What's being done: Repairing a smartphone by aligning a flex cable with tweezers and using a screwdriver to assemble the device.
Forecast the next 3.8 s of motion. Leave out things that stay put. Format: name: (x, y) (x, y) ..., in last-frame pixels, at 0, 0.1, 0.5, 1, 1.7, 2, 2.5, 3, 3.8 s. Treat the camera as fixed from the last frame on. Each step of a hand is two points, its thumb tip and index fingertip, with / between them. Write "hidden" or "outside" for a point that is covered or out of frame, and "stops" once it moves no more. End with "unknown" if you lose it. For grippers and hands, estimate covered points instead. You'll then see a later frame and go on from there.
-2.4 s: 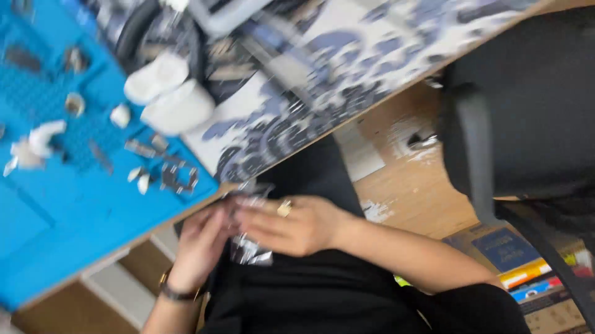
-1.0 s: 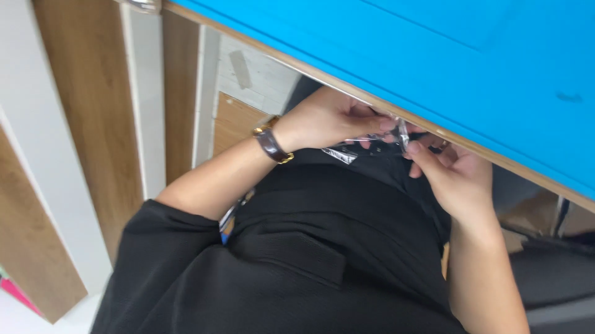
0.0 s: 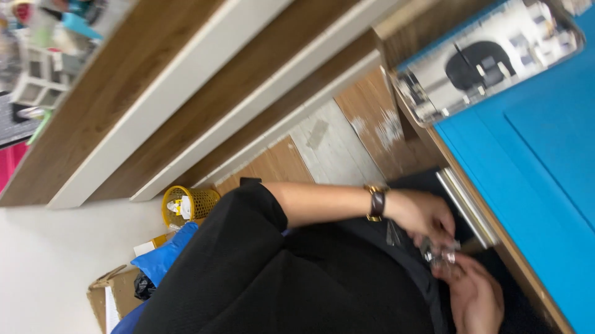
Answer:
small clear plastic bag: (430, 249) (437, 257) (441, 252) (435, 248) (427, 257) (426, 260) (439, 274) (447, 268) (324, 156)
black flex cable: hidden hidden (441, 248) (443, 246) (443, 252) (449, 251) (456, 262) (464, 274) (448, 247)
left hand: (453, 247)/(446, 253) (460, 244)/(447, 252) (467, 238)/(469, 242) (465, 241)/(455, 251) (461, 239)/(441, 247) (461, 239)/(439, 247) (463, 257)/(467, 253) (461, 244)/(487, 256) (329, 153)/(326, 164)
right hand: (468, 268)/(452, 259) (468, 270)/(454, 262) (469, 271)/(461, 256) (455, 254)/(449, 245) (450, 255)/(452, 255) (447, 260)/(447, 256) (449, 267)/(446, 260) (470, 280)/(469, 275) (463, 257)/(462, 257)

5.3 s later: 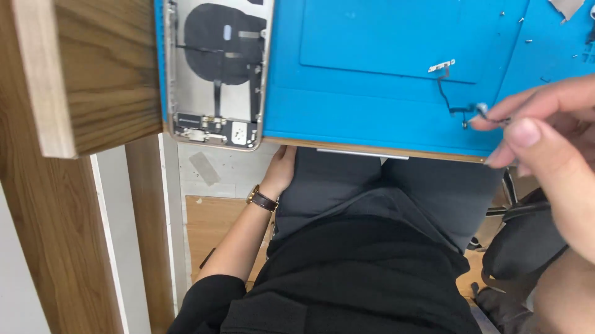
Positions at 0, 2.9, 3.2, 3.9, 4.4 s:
black flex cable: (461, 109) (489, 76) stops
left hand: (292, 139)/(301, 136) (503, 115)/(472, 100) (475, 96)/(445, 74) (455, 51)/(427, 74) (380, 45)/(389, 88)

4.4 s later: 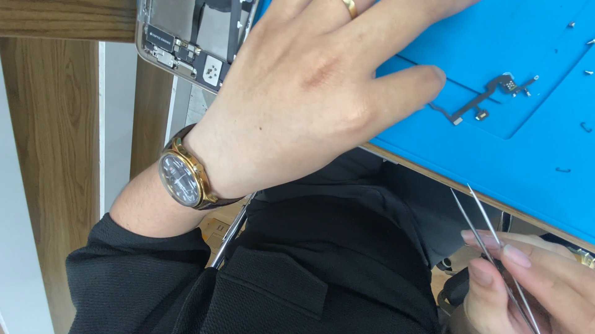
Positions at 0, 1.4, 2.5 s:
black flex cable: (474, 102) (446, 105) (449, 103)
metal tweezers: (497, 260) (495, 196) (454, 214)
left hand: (394, 34)/(383, 90) (407, 164)/(417, 104) (396, 139)/(398, 131)
right hand: (472, 256)/(503, 244) (470, 187)/(500, 174) (443, 236)/(467, 227)

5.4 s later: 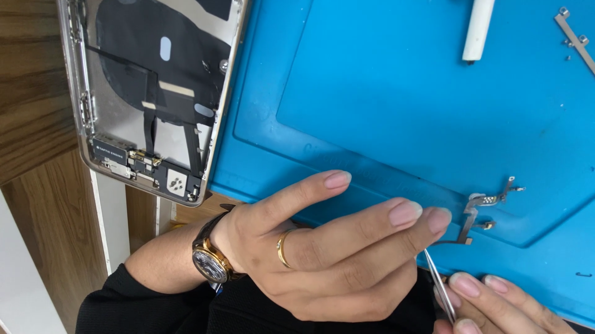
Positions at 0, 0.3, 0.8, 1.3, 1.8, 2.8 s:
black flex cable: (469, 223) (469, 220) (469, 221) (455, 241) (467, 221) (467, 226)
metal tweezers: (443, 292) (443, 287) (463, 291) (457, 301) (453, 289) (437, 291)
left hand: (414, 276)/(416, 252) (425, 271)/(420, 254) (425, 263)/(413, 254) (424, 260)/(410, 254) (428, 250)/(409, 254) (417, 269)/(409, 253)
right hand: (458, 328)/(447, 302) (445, 322)/(458, 311) (459, 314)/(486, 310) outside/(479, 321) (453, 324)/(472, 316) (434, 320)/(445, 312)

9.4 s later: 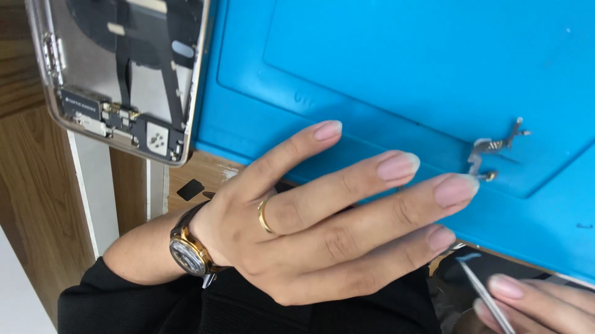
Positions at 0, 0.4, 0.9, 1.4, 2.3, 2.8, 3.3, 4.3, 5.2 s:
black flex cable: (475, 169) (475, 169) (475, 169) (475, 169) (475, 169) (485, 165) (536, 63) (443, 164) (429, 149)
metal tweezers: (487, 299) outside outside outside (580, 241) outside outside (528, 275) (498, 275)
left hand: (441, 246)/(448, 226) (357, 313)/(360, 301) (187, 188)/(187, 197) (325, 170)/(319, 131) (585, 196)/(549, 137) outside/(547, 147) outside (552, 211)/(584, 173) (526, 246)/(559, 183)
right hand: (492, 320)/(484, 301) outside outside outside (575, 294)/outside outside outside (525, 292)/(556, 285) (488, 302)/(519, 294)

